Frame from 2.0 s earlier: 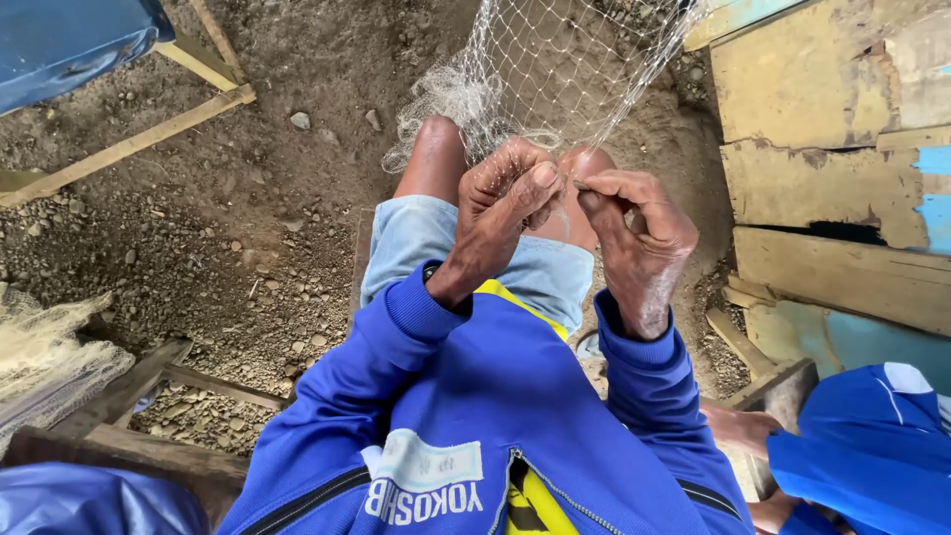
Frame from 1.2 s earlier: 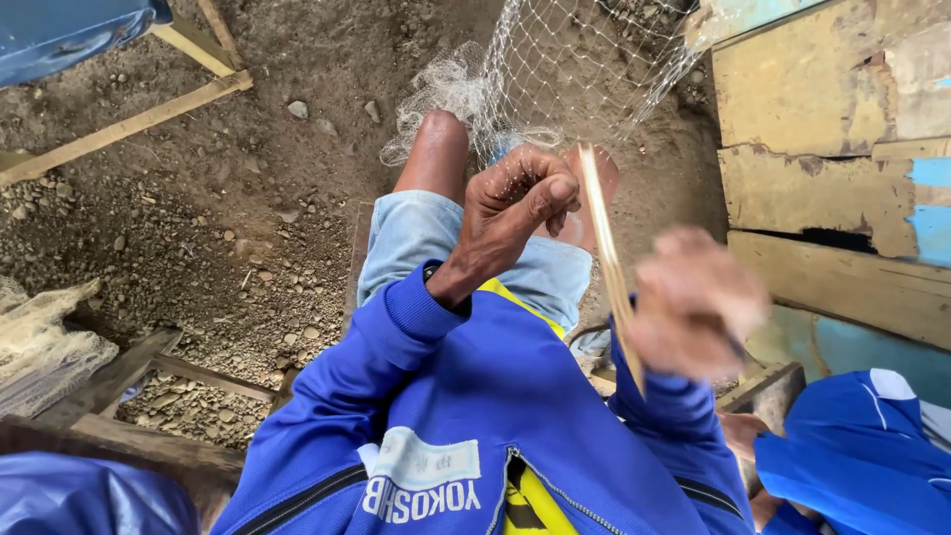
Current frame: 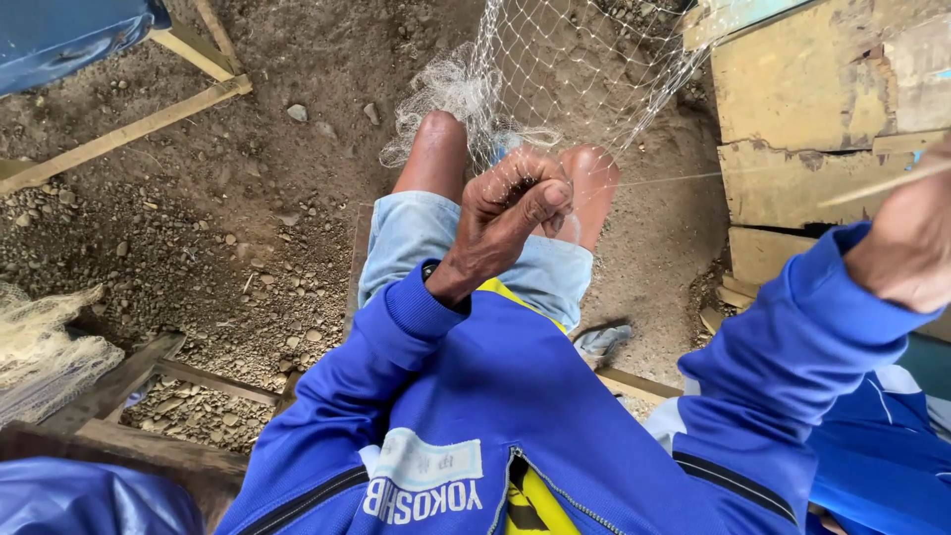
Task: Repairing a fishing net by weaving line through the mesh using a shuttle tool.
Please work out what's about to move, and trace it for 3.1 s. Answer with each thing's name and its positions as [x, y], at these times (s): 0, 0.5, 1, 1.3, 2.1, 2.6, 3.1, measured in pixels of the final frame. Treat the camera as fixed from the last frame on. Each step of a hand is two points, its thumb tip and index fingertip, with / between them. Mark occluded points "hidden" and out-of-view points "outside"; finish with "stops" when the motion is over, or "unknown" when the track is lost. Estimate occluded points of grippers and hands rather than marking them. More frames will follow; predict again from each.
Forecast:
white mesh fishing net: [556, 77] [534, 55] [573, 29] [560, 41] [547, 73] [548, 77] [537, 58]
wooden netting shuttle: [839, 279] [860, 216] [636, 308] [608, 298] [585, 232] [596, 241] [702, 245]
left hand: [562, 188]/[568, 201] [536, 148]/[541, 154] [575, 117]/[575, 124] [557, 118]/[559, 124] [563, 156]/[560, 175] [557, 154]/[556, 179] [552, 154]/[550, 143]

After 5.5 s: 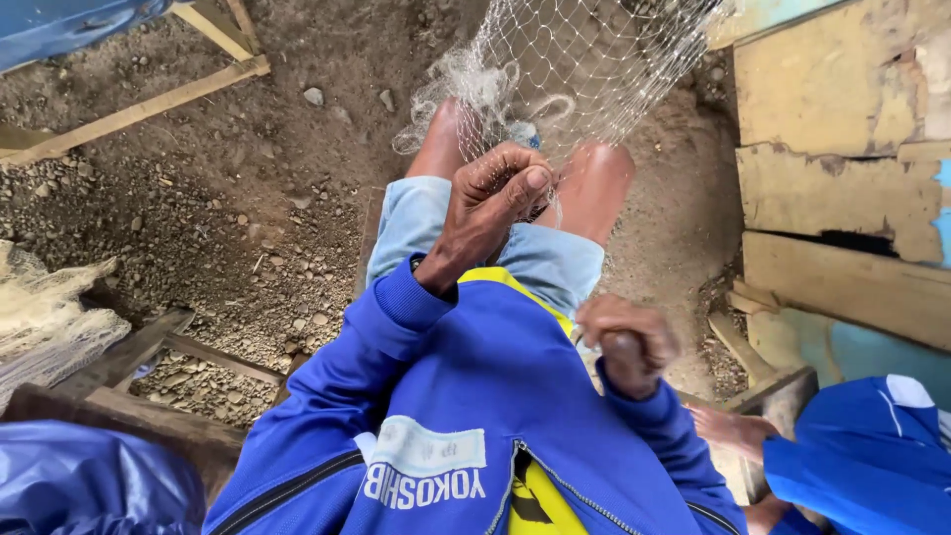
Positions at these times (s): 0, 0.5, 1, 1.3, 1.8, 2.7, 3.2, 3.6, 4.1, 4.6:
white mesh fishing net: [557, 77] [568, 98] [569, 97] [566, 90] [564, 73] [576, 80] [579, 85] [580, 94] [578, 113] [582, 110]
wooden netting shuttle: [594, 327] [591, 336] [480, 396] [403, 331] [641, 192] [602, 179] [519, 334] [539, 312] [521, 292] [536, 303]
left hand: [543, 172]/[553, 175] [564, 216]/[565, 202] [560, 215]/[559, 216] [555, 211]/[550, 221] [568, 195]/[561, 192] [583, 202]/[571, 202] [580, 203]/[575, 204] [563, 210]/[564, 208] [563, 223]/[561, 223] [562, 215]/[562, 216]
right hand: [613, 340]/[603, 327] [597, 339]/[583, 328] [490, 405]/[457, 390] [412, 342]/[375, 321] [641, 181]/[637, 175] [570, 218]/[589, 212] [520, 328]/[510, 317] [551, 309]/[536, 298] [528, 293]/[517, 294] [544, 301]/[534, 298]

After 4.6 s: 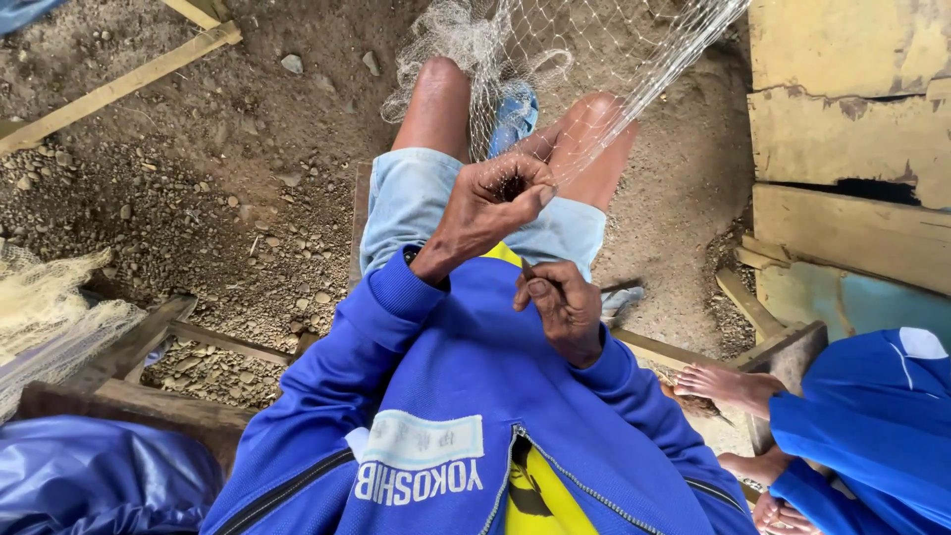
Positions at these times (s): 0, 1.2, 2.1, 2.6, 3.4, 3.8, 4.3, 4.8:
white mesh fishing net: [571, 68] [558, 81] [562, 57] [566, 46] [544, 51] [539, 51] [545, 53] [550, 56]
wooden netting shuttle: [530, 282] [438, 386] [578, 194] [628, 350] [690, 225] [550, 259] [560, 241] [757, 154]
left hand: [553, 188]/[553, 190] [560, 228]/[556, 221] [577, 200]/[570, 194] [573, 186]/[563, 195] [532, 155]/[551, 156] [535, 162]/[556, 156] [539, 170]/[557, 158] [549, 191]/[555, 191]
right hand: [538, 280]/[528, 277] [465, 377]/[446, 352] [581, 188]/[586, 171] [684, 403]/[639, 366] [718, 183]/[771, 276] [543, 230]/[547, 217] [570, 207]/[571, 197] [850, 142]/[840, 134]

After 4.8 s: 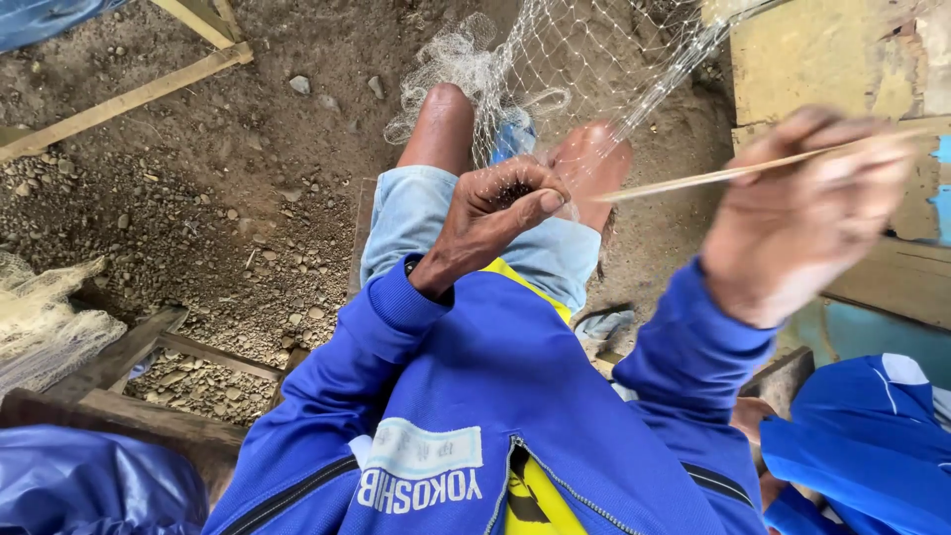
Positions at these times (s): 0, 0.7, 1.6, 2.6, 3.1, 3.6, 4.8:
white mesh fishing net: [562, 74] [580, 74] [564, 78] [563, 78] [572, 82] [555, 71] [593, 67]
wooden netting shuttle: [750, 168] [614, 332] [581, 217] [785, 50] [765, 52] [831, 111] [620, 210]
left hand: [558, 199]/[563, 199] [590, 214]/[580, 202] [558, 185]/[570, 184] [559, 200]/[563, 191] [563, 204]/[565, 211] [555, 180]/[558, 177] [581, 187]/[582, 207]
right hand: [835, 157]/[825, 151] [664, 334]/[629, 312] [589, 215]/[587, 205] outside [921, 3]/[889, 11] outside/[936, 52] [618, 211]/[627, 204]

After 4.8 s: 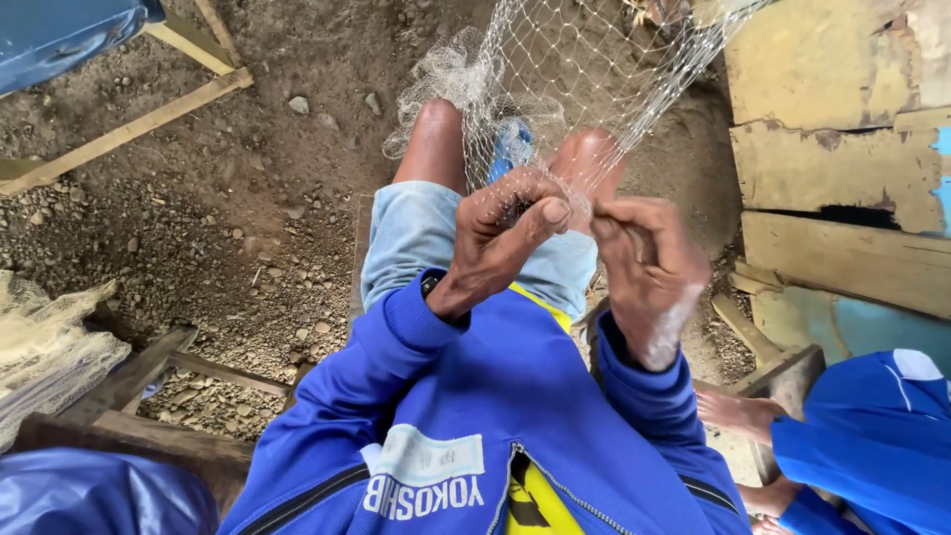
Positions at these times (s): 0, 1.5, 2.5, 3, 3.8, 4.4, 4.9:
white mesh fishing net: [562, 83] [561, 87] [558, 77] [543, 77] [569, 84] [559, 83] [556, 83]
wooden netting shuttle: [602, 218] [594, 189] [650, 290] [653, 269] [610, 237] [620, 212] [613, 213]
left hand: [557, 199]/[561, 219] [568, 190]/[573, 210] [572, 200]/[571, 181] [556, 192]/[560, 177] [596, 235]/[577, 191] [585, 204]/[587, 185] [575, 192]/[576, 191]
right hand: [599, 220]/[608, 212] [582, 206]/[590, 192] [735, 387]/[720, 400] [645, 290]/[622, 288] [592, 239]/[600, 229] [630, 189]/[614, 192] [608, 189]/[598, 191]

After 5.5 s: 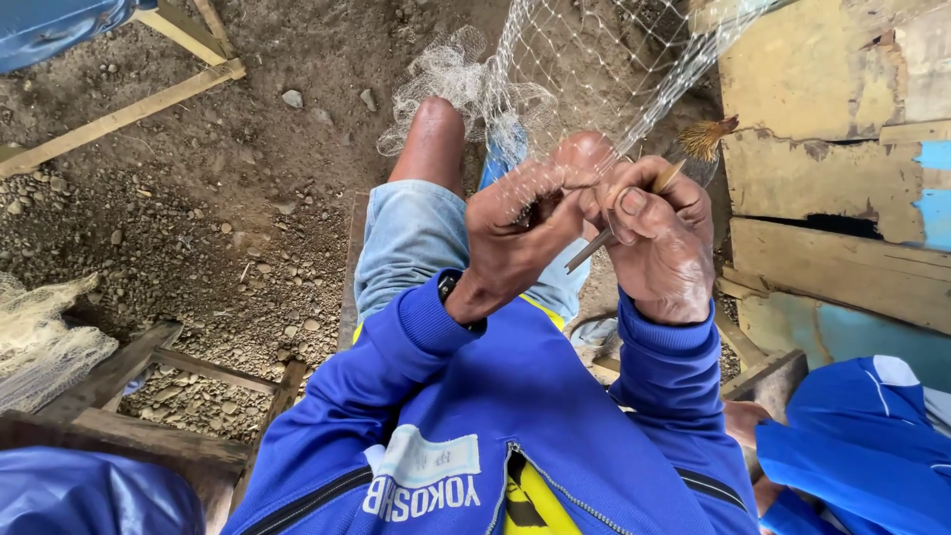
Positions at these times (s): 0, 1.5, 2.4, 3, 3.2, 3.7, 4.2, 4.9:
white mesh fishing net: [568, 86] [565, 88] [521, 64] [570, 125] [591, 121] [625, 69] [560, 53] [516, 13]
wooden netting shuttle: [624, 217] [832, 370] [644, 238] [634, 251] [643, 246] [672, 243] [720, 203] [721, 101]
left hand: [584, 195]/[587, 188] [581, 200]/[582, 191] [542, 118]/[550, 108] [585, 73]/[564, 104] [594, 75]/[588, 87] [641, 127]/[636, 128] [564, 134]/[566, 129] [505, 139]/[519, 139]
right hand: [623, 196]/[613, 200] [889, 382]/[784, 392] [648, 227]/[634, 203] [638, 258]/[616, 225] [646, 250]/[625, 225] [651, 225]/[653, 242] [720, 214]/[692, 203] [729, 96]/[728, 83]

